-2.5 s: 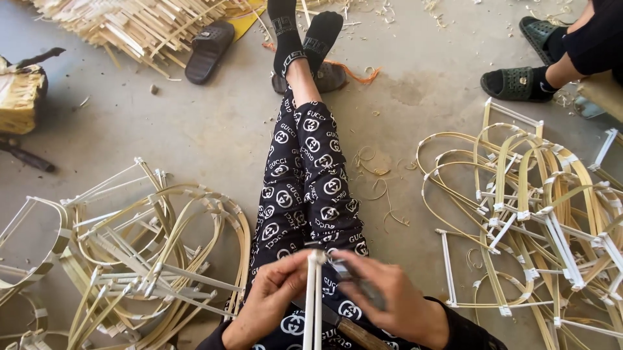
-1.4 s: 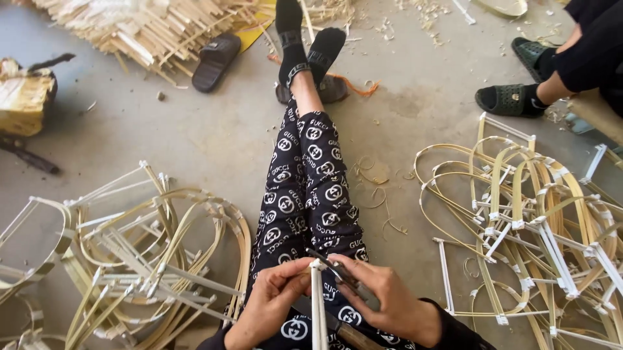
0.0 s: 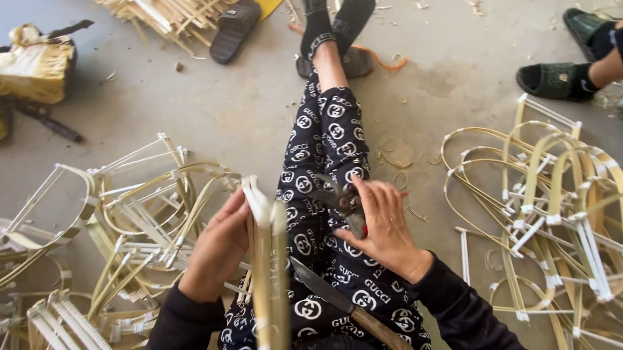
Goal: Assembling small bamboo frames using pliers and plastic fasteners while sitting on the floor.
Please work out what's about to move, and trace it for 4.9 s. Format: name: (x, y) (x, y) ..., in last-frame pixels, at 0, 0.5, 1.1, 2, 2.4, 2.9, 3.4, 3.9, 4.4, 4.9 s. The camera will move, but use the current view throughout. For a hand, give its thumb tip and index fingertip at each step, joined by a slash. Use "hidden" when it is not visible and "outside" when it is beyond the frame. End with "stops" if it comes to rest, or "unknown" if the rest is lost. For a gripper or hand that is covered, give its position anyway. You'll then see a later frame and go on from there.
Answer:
U-shaped bamboo frame with white crossbars: (267, 262) (293, 245) (347, 264) (350, 263) (355, 269) (352, 269) (339, 275) (332, 296) (347, 295) (312, 299)
wooden-handled knife: (349, 307) (306, 278) (322, 278) (348, 290) (339, 285) (344, 288) (348, 316) (362, 314) (330, 311) (398, 345)
left hand: (250, 209)/(261, 188) (231, 195)/(236, 165) (303, 200)/(312, 174) (309, 270)/(322, 267) (310, 273)/(325, 270) (310, 272)/(325, 269) (304, 281)/(318, 278) (283, 313)/(294, 315) (299, 288)/(310, 287) (270, 324)/(277, 324)
right hand: (337, 230)/(352, 179) (311, 301)/(307, 267) (311, 261)/(304, 257) (334, 284)/(318, 263) (335, 283)/(310, 271) (345, 283)/(316, 269) (323, 298)/(312, 268) (326, 291)/(319, 274) (313, 301)/(304, 278) (339, 284)/(334, 271)

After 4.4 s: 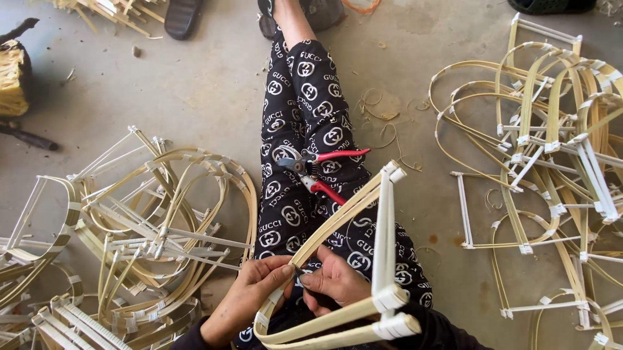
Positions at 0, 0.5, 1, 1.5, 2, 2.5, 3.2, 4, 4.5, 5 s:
U-shaped bamboo frame with white crossbars: (341, 267) (310, 273) (339, 274) (341, 273) (342, 280) (363, 270) (333, 267) (337, 265) (341, 268) (334, 276)
wooden-handled knife: (316, 290) (387, 317) (315, 289) (317, 292) (380, 293) (325, 295) (352, 288) (333, 301) (317, 319) (320, 317)
left hand: (289, 267)/(303, 264) (270, 303)/(279, 300) (286, 283)/(299, 282) (271, 306)/(281, 303) (279, 306)/(293, 302) (298, 277)/(314, 272) (276, 324)/(291, 311) (286, 324)/(304, 313) (282, 337)/(303, 323) outside/(293, 340)
right hand: (304, 279)/(296, 256) (332, 257)/(326, 245) (302, 284)/(296, 266) (304, 286)/(295, 277) (349, 237)/(345, 225) (315, 279)/(311, 255) (337, 273)/(332, 245) (328, 295)/(323, 282) (315, 318)/(305, 308) (317, 316)/(309, 302)

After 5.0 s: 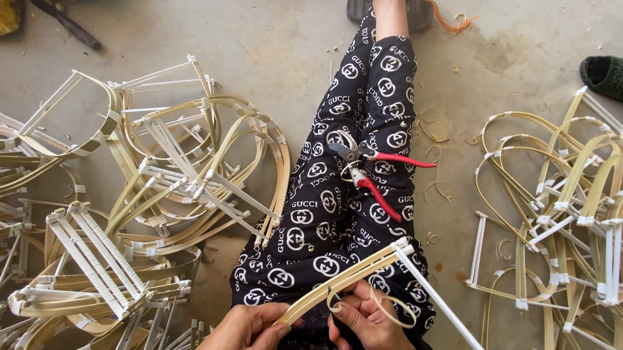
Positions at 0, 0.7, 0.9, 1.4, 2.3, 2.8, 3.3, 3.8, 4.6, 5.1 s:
U-shaped bamboo frame with white crossbars: (360, 274) (333, 283) (339, 276) (350, 280) (336, 281) (367, 275) (309, 195) (340, 195) (374, 232) (405, 237)
wooden-handled knife: (337, 309) (368, 300) (352, 305) (343, 308) (372, 319) (373, 275) (399, 235) (429, 258) (443, 285) (470, 294)
left hand: (286, 328)/(302, 323) (265, 332)/(277, 326) (297, 306)/(312, 305) (300, 309)/(318, 309) (284, 310)/(300, 309) (308, 271)/(324, 276) (322, 244)/(340, 248) (294, 185)/(308, 169) (332, 297)/(326, 246) (299, 278)/(298, 231)
right hand: (337, 308)/(327, 291) (363, 275)/(360, 262) (351, 290)/(346, 273) (344, 303)/(333, 288) (357, 291)/(347, 273) (351, 280)/(372, 241) (377, 224)/(378, 190) (414, 168)/(415, 139) (436, 201)/(391, 183) (483, 227)/(439, 184)

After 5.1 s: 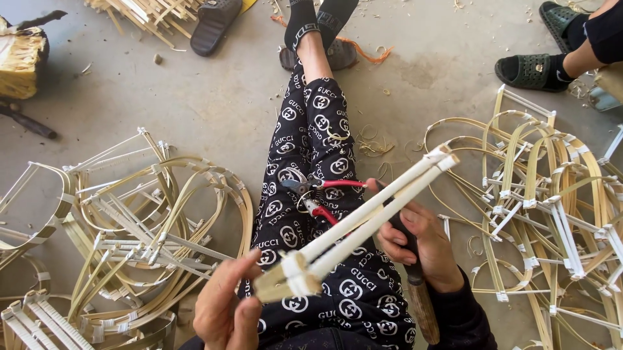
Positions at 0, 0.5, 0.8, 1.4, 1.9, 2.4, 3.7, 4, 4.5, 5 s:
U-shaped bamboo frame with white crossbars: (346, 233) (308, 212) (256, 165) (310, 273) (305, 225) (338, 274) (330, 271) (321, 276) (306, 285) (303, 285)
wooden-handled knife: (414, 272) (411, 294) (356, 292) (406, 275) (362, 317) (379, 315) (395, 302) (367, 332) (366, 339) (363, 342)
left hand: (255, 290)/(251, 249) (269, 223)/(278, 202) (271, 218)/(272, 209) (257, 240)/(281, 253) (285, 253)/(296, 240) (277, 265)/(292, 257) (252, 282)/(266, 270) (291, 285)/(306, 269) (292, 282)/(302, 262) (288, 287)/(299, 266)
right hand: (407, 210)/(372, 183) (411, 272)/(400, 201) (361, 271)/(329, 248) (372, 221)/(352, 223) (323, 284)/(310, 268) (338, 259)/(330, 249) (359, 235)/(352, 219) (319, 278)/(304, 258) (306, 286)/(302, 260) (309, 285)/(305, 247)

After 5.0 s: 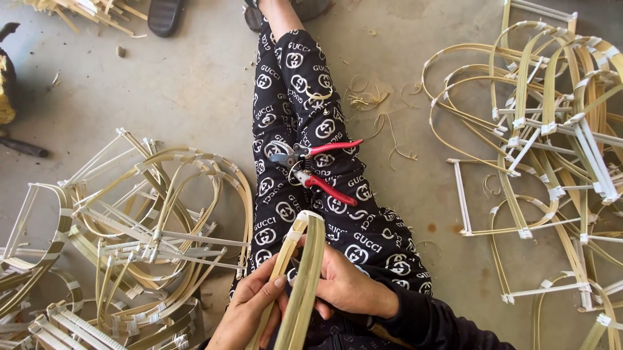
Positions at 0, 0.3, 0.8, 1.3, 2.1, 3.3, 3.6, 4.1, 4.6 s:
U-shaped bamboo frame with white crossbars: (297, 272) (298, 277) (297, 277) (299, 280) (267, 256) (291, 238) (308, 239) (326, 247) (321, 252)
wooden-handled knife: (360, 324) (366, 322) (360, 321) (354, 327) (388, 302) (341, 260) (348, 257) (327, 277) (321, 288)
left hand: (280, 278)/(292, 253) (281, 285)/(294, 259) (285, 283)/(306, 255) (282, 288)/(295, 266) (287, 299)/(295, 272) (290, 231)/(300, 221) (293, 245)/(304, 235) (285, 277)/(300, 264) (282, 287)/(300, 268)
right hand: (297, 275)/(292, 235) (297, 274)/(284, 250) (293, 279)/(289, 274) (297, 287)/(289, 263) (313, 240)/(308, 204) (311, 256)/(311, 216) (314, 234)/(313, 200) (310, 263)/(304, 244) (310, 276)/(302, 262)

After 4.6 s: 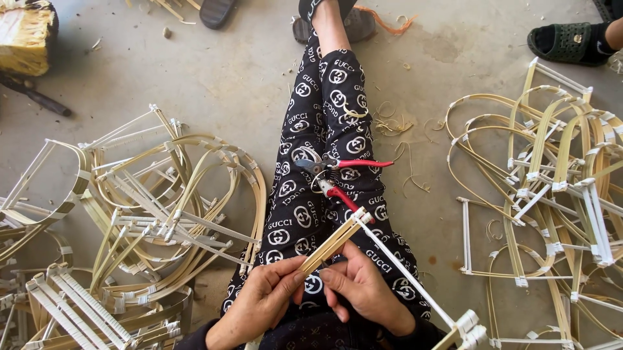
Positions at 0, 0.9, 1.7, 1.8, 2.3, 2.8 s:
U-shaped bamboo frame with white crossbars: (341, 248) (334, 250) (322, 261) (321, 260) (319, 266) (320, 266)
wooden-handled knife: (336, 282) (343, 280) (361, 286) stops
left hand: (300, 275)/(317, 260) (288, 281)/(304, 268) (278, 292)/(293, 285) (277, 291)/(290, 286) (273, 299)/(289, 294) (277, 298)/(292, 293)
right hand: (328, 269)/(319, 255) (338, 255)/(334, 232) (336, 253)/(334, 251) (337, 254)/(334, 250) (334, 262)/(330, 261) (334, 269)/(331, 254)

